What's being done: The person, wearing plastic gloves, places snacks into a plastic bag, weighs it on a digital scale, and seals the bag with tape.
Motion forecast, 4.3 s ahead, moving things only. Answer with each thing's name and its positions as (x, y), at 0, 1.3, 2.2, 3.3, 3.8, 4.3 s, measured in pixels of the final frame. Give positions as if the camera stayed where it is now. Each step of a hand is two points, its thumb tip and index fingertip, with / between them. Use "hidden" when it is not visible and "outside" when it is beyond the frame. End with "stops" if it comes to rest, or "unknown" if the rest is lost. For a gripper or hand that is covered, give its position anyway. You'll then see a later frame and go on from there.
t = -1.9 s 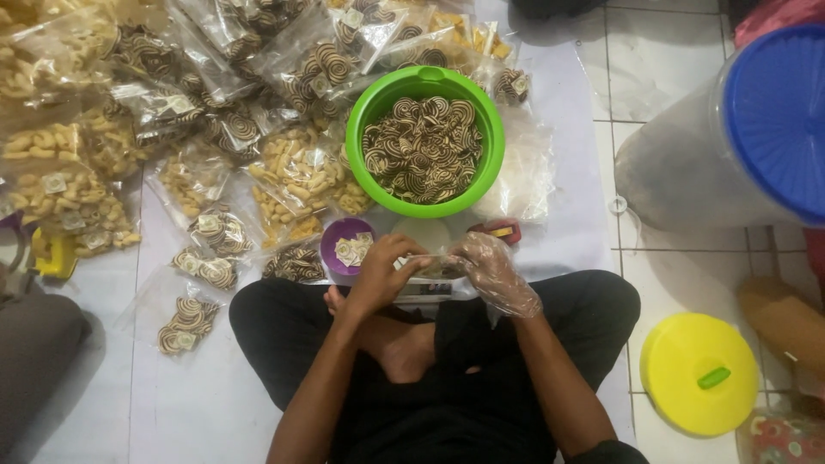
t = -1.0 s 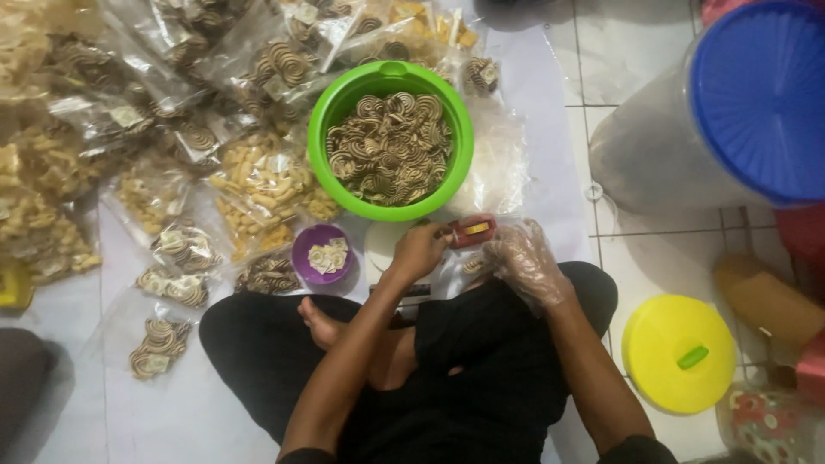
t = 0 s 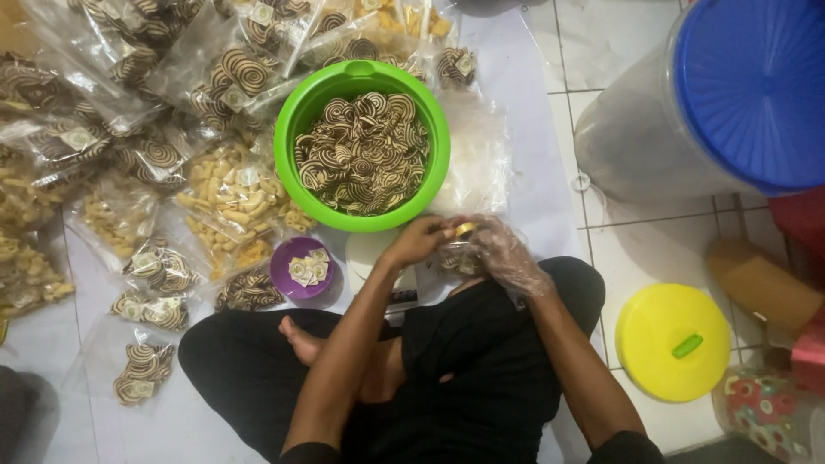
left hand: (455, 234)/(457, 235) (424, 235)/(428, 233) (416, 246)/(417, 244) (413, 250)/(413, 235) (443, 251)/(443, 234) (454, 242)/(453, 247)

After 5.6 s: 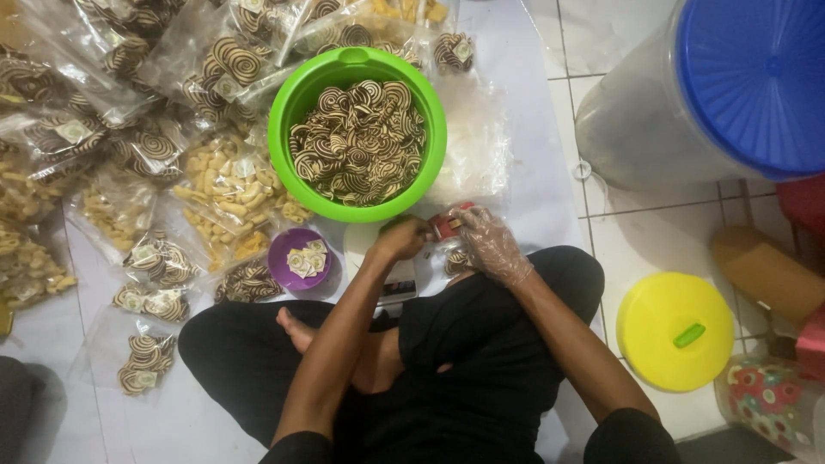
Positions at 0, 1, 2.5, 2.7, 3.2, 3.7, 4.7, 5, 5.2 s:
clear bag of spiral snacks: (456, 259) (453, 260) (325, 284) (318, 289) (315, 300) (308, 305) (310, 301) (315, 307) (294, 300)
left hand: (432, 237)/(436, 238) (424, 241)/(429, 232) (311, 300)/(319, 288) (308, 286)/(318, 281) (315, 283)/(323, 273) (312, 287)/(308, 253) (325, 301)/(319, 295) (333, 305)/(322, 297) (304, 300)/(306, 271)
right hand: (464, 236)/(464, 237) (460, 249)/(462, 248) (343, 245)/(323, 238) (337, 263)/(306, 248) (337, 286)/(271, 247) (318, 301)/(281, 247) (308, 299)/(290, 264) (317, 297)/(299, 287) (313, 292)/(293, 280)

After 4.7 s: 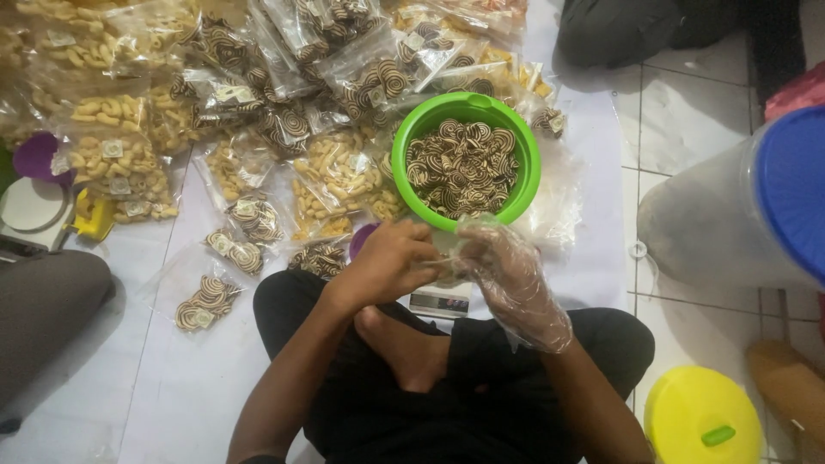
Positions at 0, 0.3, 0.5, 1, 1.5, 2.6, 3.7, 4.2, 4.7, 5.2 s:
clear bag of spiral snacks: (447, 263) (438, 275) (433, 260) (371, 234) (319, 192) (325, 167) stops
empty clear plastic bag: hidden hidden hidden hidden hidden hidden (552, 204) (585, 185) (625, 139) (498, 233)
left hand: (439, 275)/(436, 269) (433, 286)/(424, 277) (427, 267)/(432, 246) (356, 197)/(358, 206) (299, 180)/(272, 156) (370, 197)/(365, 195) (511, 263)/(518, 232) (508, 260)/(508, 237) (531, 255)/(519, 259) (460, 218)/(456, 183)
right hand: (455, 258)/(452, 225) (456, 261)/(447, 247) (453, 256)/(442, 241) (386, 228)/(388, 216) (347, 175)/(349, 173) (397, 230)/(397, 226) (551, 225)/(558, 221) (597, 201)/(599, 203) (621, 183)/(633, 168) (551, 245)/(530, 241)

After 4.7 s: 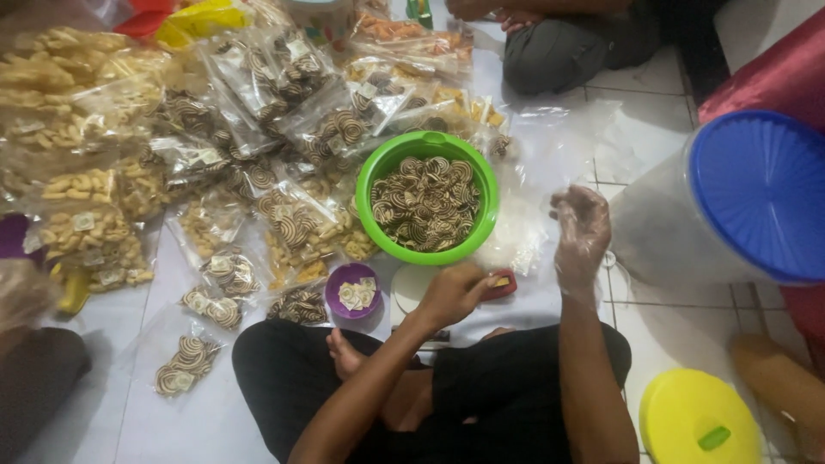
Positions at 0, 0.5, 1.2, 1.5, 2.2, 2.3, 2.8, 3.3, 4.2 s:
empty clear plastic bag: (557, 161) (448, 264) (432, 269) (416, 279) (418, 268) (419, 269) (388, 261) (405, 268) (450, 306)
left hand: (493, 278)/(483, 282) (411, 253)/(406, 220) (431, 271)/(424, 291) (414, 270)/(420, 303) (423, 274)/(415, 293) (412, 272)/(405, 296) (447, 298)/(425, 312) (487, 334)/(453, 333) (510, 396)/(479, 403)
right hand: (561, 201)/(569, 186) (496, 270)/(477, 268) (418, 304)/(424, 263) (416, 302)/(418, 278) (427, 284)/(432, 265) (450, 280)/(448, 280) (449, 315)/(423, 300) (457, 294)/(451, 268) (445, 302)/(443, 297)

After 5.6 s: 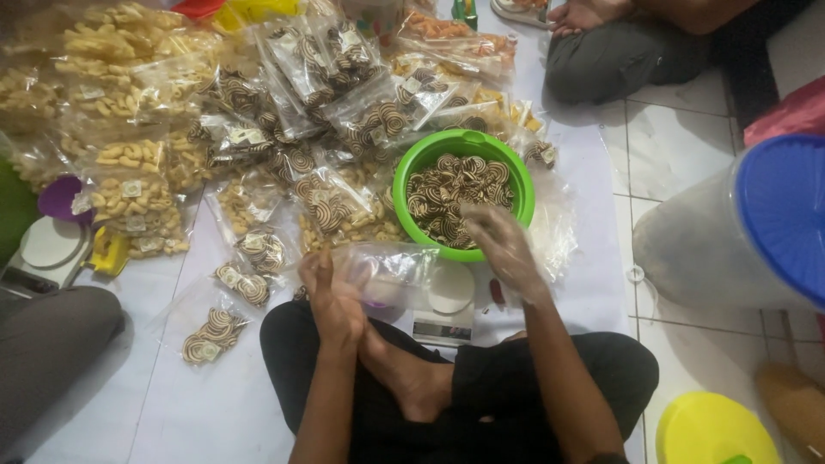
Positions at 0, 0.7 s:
empty clear plastic bag: (376, 273) (378, 239)
left hand: (320, 255)/(315, 255) (342, 223)/(328, 229)
right hand: (461, 230)/(461, 212) (430, 220)/(438, 191)

